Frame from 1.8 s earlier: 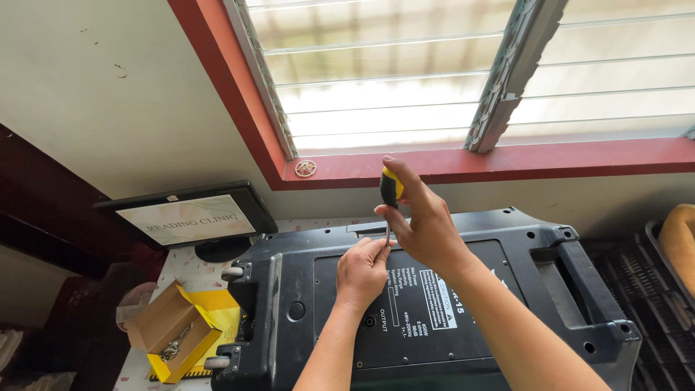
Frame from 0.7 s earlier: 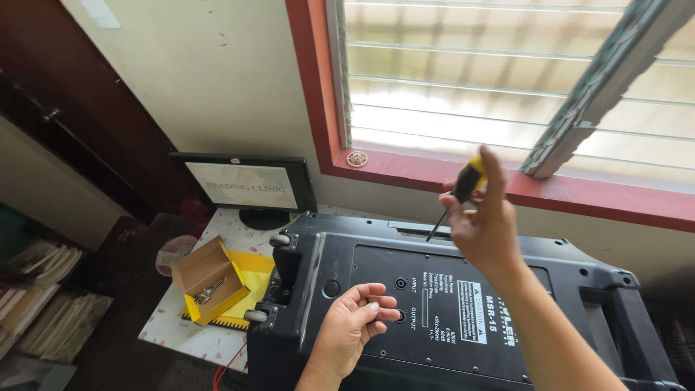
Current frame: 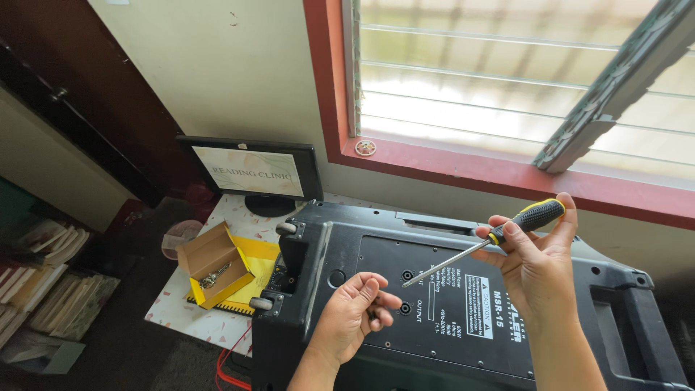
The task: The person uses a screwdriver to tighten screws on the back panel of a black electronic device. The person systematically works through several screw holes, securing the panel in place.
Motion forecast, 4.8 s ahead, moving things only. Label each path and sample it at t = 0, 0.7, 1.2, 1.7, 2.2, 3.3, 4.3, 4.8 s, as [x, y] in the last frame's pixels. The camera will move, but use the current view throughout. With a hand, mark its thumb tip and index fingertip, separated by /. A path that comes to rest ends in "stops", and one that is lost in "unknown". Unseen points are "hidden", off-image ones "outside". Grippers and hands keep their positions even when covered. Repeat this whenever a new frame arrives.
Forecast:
yellow and black screwdriver: [500, 235] [504, 237] [501, 238] [493, 241] [462, 215] [418, 190] [420, 183] [420, 184]
left hand: [376, 280]/[386, 286] [384, 285]/[393, 288] [420, 305]/[409, 305] [419, 307]/[411, 302] [412, 264]/[407, 262] [410, 243]/[407, 228] [409, 229]/[414, 225] [409, 230]/[412, 230]
right hand: [508, 225]/[556, 195] [511, 229]/[567, 196] [500, 234]/[574, 188] [492, 237]/[562, 189] [462, 223]/[516, 163] [400, 191]/[426, 137] [410, 191]/[420, 129] [397, 189]/[428, 134]

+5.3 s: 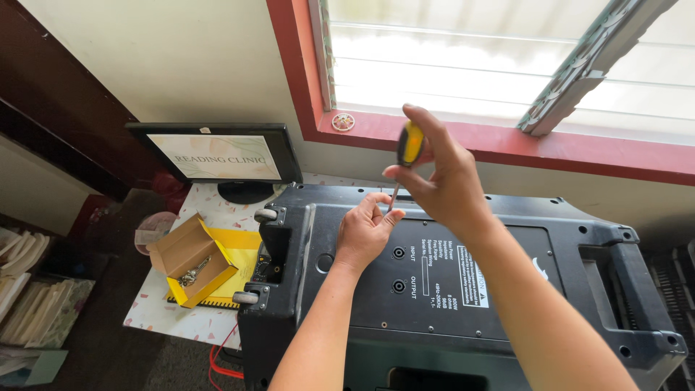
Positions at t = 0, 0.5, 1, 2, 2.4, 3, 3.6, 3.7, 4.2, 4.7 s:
yellow and black screwdriver: [406, 157] [407, 160] [409, 164] [402, 167] [400, 164] [472, 219] [471, 242] [466, 247] [418, 266] [405, 278]
small metal screw: hidden hidden hidden hidden hidden [373, 337] [388, 330] [387, 330] [383, 329] hidden
left hand: [402, 214]/[391, 205] [394, 208]/[399, 207] [398, 216]/[393, 208] [350, 296]/[361, 267] [343, 364]/[362, 376] [375, 345]/[377, 339] [394, 337]/[391, 333] [393, 337]/[391, 332] [366, 332]/[387, 326] [365, 331]/[382, 322]
right hand: [390, 172]/[410, 105] [404, 169]/[407, 108] [392, 172]/[412, 109] [396, 176]/[415, 115] [397, 172]/[418, 112] [460, 230]/[540, 147] [460, 259]/[526, 178] [444, 273]/[526, 186] [407, 295]/[436, 213] [397, 307]/[413, 241]

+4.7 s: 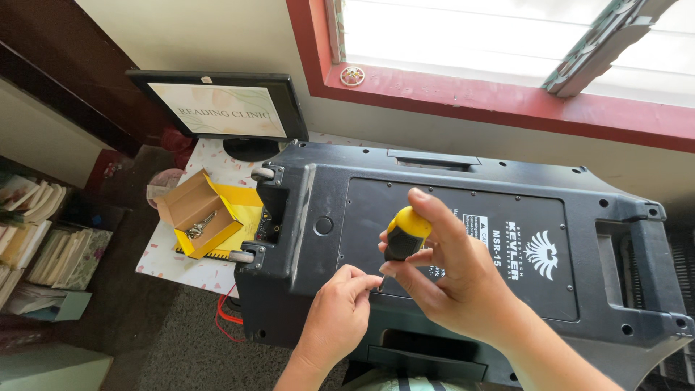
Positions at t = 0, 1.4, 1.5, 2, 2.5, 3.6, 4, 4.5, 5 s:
yellow and black screwdriver: [403, 240] [393, 262] [391, 259] [399, 260] [398, 267] [379, 267] [392, 248] [395, 245] [488, 210]
left hand: [363, 291]/[381, 283] [389, 286]/[386, 287] [389, 287]/[389, 286] [394, 300]/[382, 283] [382, 281]/[389, 285] [384, 291]/[388, 288] [371, 277]/[367, 267] [342, 278]/[350, 266] [335, 265]/[347, 274]
right hand: [394, 269]/[414, 201] [372, 294]/[375, 229] [406, 269]/[374, 226] [379, 281]/[383, 231] [410, 276]/[375, 231] [378, 293]/[346, 272] [384, 276]/[400, 201] [382, 276]/[383, 219] [464, 227]/[498, 163]

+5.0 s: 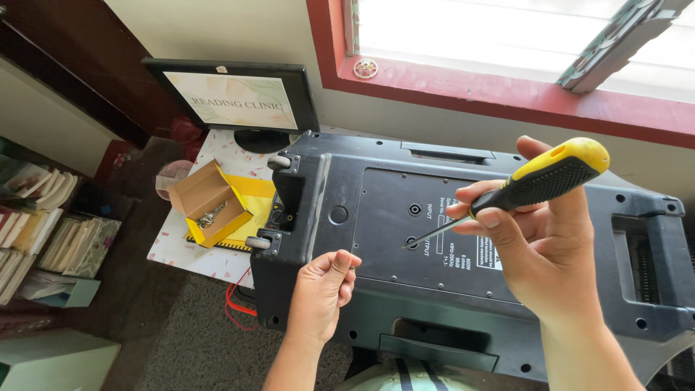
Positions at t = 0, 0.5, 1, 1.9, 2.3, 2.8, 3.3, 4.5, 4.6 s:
yellow and black screwdriver: [508, 197] [523, 192] [509, 192] [487, 188] [408, 132] [372, 120] [362, 129] [373, 118] [367, 119]
small metal screw: hidden hidden [378, 250] [384, 251] [374, 223] [362, 192] hidden hidden hidden
left hand: [347, 253]/[358, 263] [358, 258]/[369, 249] [379, 259]/[383, 245] [392, 258]/[388, 252] [372, 205]/[368, 200] [355, 208]/[363, 182] [372, 182]/[364, 181] [365, 179]/[370, 177] [364, 180]/[371, 177]
right hand: [484, 213]/[519, 150] [496, 206]/[538, 147] [488, 207]/[522, 146] [464, 209]/[491, 149] [386, 161]/[465, 66] [362, 141]/[382, 67] [338, 153]/[361, 88] [341, 131]/[356, 68] [380, 130]/[346, 55]

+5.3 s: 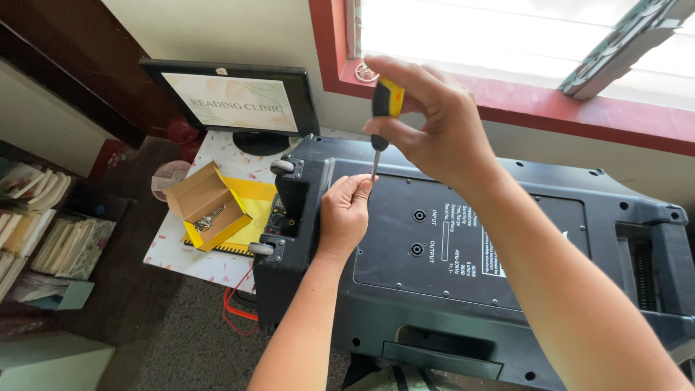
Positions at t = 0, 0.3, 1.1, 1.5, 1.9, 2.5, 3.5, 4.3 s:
yellow and black screwdriver: [382, 125] [384, 129] [376, 131] [376, 137] [381, 133] [374, 128] [371, 134] [392, 131]
left hand: [368, 181]/[376, 179] [368, 180]/[377, 179] [366, 180]/[377, 182] [359, 177]/[372, 174] [357, 181]/[373, 176] [353, 180]/[366, 172] [352, 182]/[364, 169] [344, 221]/[353, 226]
right hand: [367, 125]/[368, 64] [362, 132]/[371, 74] [368, 128]/[361, 68] [355, 136]/[357, 82] [378, 132]/[369, 72] [365, 139]/[359, 75] [361, 149]/[362, 83] [379, 143]/[415, 71]

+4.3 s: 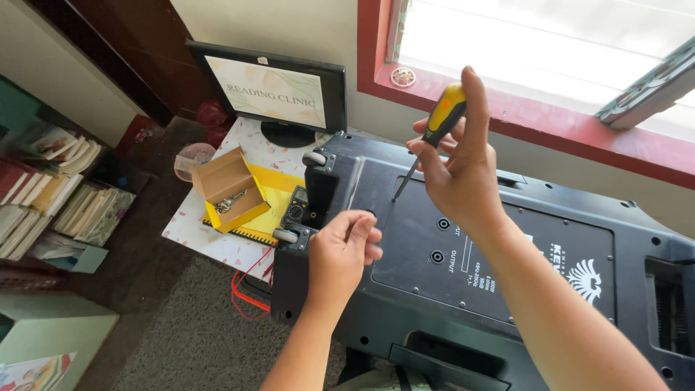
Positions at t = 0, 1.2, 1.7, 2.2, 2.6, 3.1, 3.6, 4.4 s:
yellow and black screwdriver: [434, 133] [543, 211] [534, 217] [435, 187] [412, 193] [408, 211] [406, 208] [398, 203]
small metal screw: hidden [413, 281] [416, 273] [392, 246] hidden hidden hidden hidden
left hand: [371, 217]/[378, 223] [414, 286]/[417, 273] [416, 284]/[417, 270] [376, 256]/[399, 221] [363, 269]/[386, 222] [400, 255]/[389, 228] [398, 253]/[391, 223] [386, 240]/[390, 238]
right hand: [418, 143]/[468, 76] [539, 215]/[659, 148] [510, 245]/[608, 154] [419, 211]/[461, 126] [400, 216]/[422, 148] [374, 237]/[415, 175] [374, 226]/[393, 156] [368, 218]/[372, 167]

